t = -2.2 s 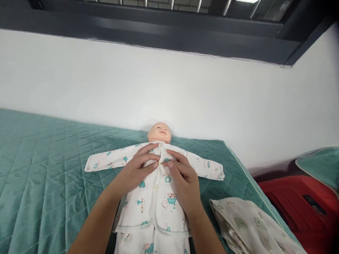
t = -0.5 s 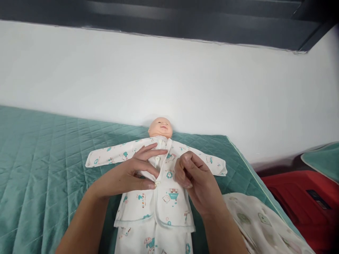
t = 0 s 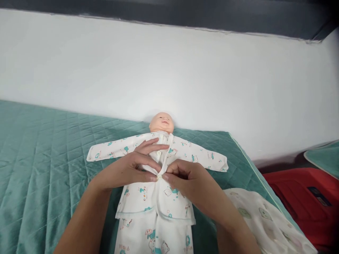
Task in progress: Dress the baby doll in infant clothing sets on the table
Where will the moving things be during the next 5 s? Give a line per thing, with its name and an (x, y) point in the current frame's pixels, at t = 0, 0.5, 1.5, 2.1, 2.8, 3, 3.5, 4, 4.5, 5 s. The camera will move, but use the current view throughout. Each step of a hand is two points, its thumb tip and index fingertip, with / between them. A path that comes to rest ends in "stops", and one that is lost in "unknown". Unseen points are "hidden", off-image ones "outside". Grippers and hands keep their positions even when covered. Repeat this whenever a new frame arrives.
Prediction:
left hand: (157, 179)/(162, 177) (158, 177)/(163, 177) (155, 177)/(154, 178) (156, 181)/(154, 181) (151, 178)/(151, 180) (148, 177)/(150, 180) (151, 179)/(152, 180) (152, 177)/(154, 180) (156, 179)/(158, 176) (154, 164)/(152, 164)
right hand: (168, 174)/(175, 184) (166, 176)/(177, 183) (167, 178)/(171, 190) (168, 178)/(173, 190) (166, 176)/(173, 188) (165, 178)/(171, 191) (164, 179)/(164, 192) (160, 180)/(158, 192) (158, 169)/(168, 178) (162, 163)/(167, 169)

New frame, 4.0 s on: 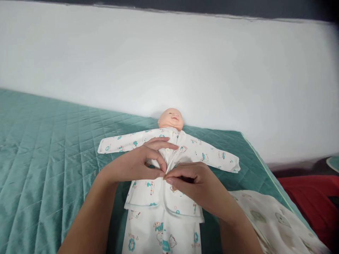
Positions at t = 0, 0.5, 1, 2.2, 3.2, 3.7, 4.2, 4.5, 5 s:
white printed baby shirt: (166, 171) (167, 169) (167, 169) (188, 145) (134, 160) (134, 160) (131, 163) (132, 162) (131, 166)
baby doll: (168, 151) (168, 151) (168, 151) (168, 151) (168, 151) (168, 151) (168, 151) (168, 151) (171, 161)
left hand: (161, 173)/(164, 176) (166, 175)/(168, 173) (165, 161)/(162, 161) (147, 137)/(148, 133) (132, 134)/(133, 133) (126, 141)/(128, 136) (128, 138)/(128, 136) (128, 138)/(129, 136) (120, 142)/(127, 134)
right hand: (170, 177)/(168, 189) (168, 166)/(178, 175) (172, 160)/(177, 166) (190, 148)/(193, 142) (195, 144)/(192, 138) (204, 141)/(196, 141) (133, 145)/(132, 140) (132, 144)/(135, 143) (134, 145)/(132, 138)

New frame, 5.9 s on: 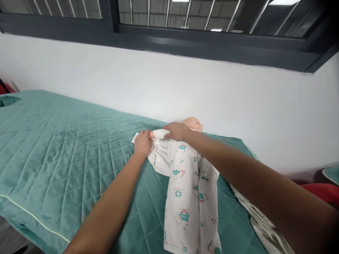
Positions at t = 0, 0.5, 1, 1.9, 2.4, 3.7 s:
white printed baby shirt: (159, 155) (159, 155) (158, 154) (215, 163) (209, 164) (206, 164)
baby doll: (191, 157) (189, 155) (186, 153) (184, 149) (176, 143) (177, 136)
left hand: (148, 137)/(150, 134) (150, 138)/(153, 132) (149, 139)/(151, 132) (212, 149)/(208, 147) (206, 147)/(203, 143) (205, 137)/(205, 135)
right hand: (165, 136)/(163, 132) (180, 129)/(176, 130) (216, 149)/(207, 140) (218, 148)/(213, 144) (223, 150)/(217, 145) (224, 151)/(217, 145)

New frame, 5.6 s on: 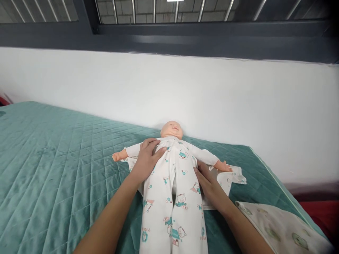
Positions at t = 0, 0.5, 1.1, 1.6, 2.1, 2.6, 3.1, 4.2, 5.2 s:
white printed baby pants: (173, 198) (171, 201) (177, 211) (175, 230) outside outside hidden outside hidden
left hand: (163, 147)/(162, 143) (167, 153)/(165, 151) (176, 161)/(177, 169) (180, 165)/(174, 169) (148, 194)/(147, 195) (148, 198)/(148, 192) (147, 202)/(151, 190) (147, 219)/(150, 211) outside

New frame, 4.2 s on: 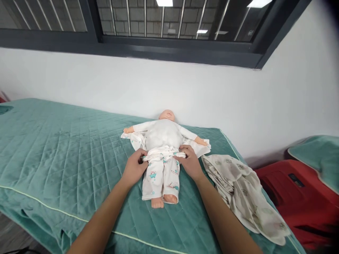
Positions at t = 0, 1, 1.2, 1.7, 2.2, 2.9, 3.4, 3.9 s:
white printed baby pants: (162, 171) (157, 182) (156, 184) (152, 189) (151, 222) (101, 229) hidden (82, 209)
left hand: (146, 161)/(148, 157) (139, 184)/(143, 178) (143, 208)/(141, 177) (147, 203)/(144, 174) (129, 226)/(135, 210) (53, 168)/(93, 130) unknown
right hand: (174, 155)/(179, 158) (170, 179)/(174, 179) (168, 188)/(170, 184) (158, 207)/(164, 196) (168, 235)/(166, 216) unknown

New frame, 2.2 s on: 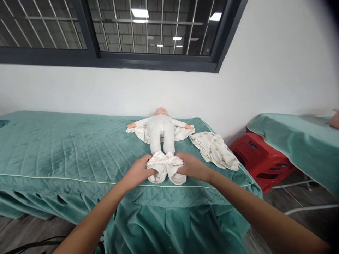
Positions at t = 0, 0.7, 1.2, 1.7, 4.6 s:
white printed baby shirt: (181, 133) (181, 133) (181, 133) (181, 133) (164, 131)
white printed baby pants: (166, 167) (157, 137) (152, 131) (146, 136) (143, 148)
left hand: (154, 170)/(155, 164) (140, 117)/(141, 109) (137, 109)/(139, 105) (130, 113)/(119, 114) (147, 163)/(143, 146)
right hand: (176, 169)/(173, 163) (167, 106)/(177, 121) (153, 85)/(167, 93) (167, 109)/(174, 113) (161, 122)/(163, 123)

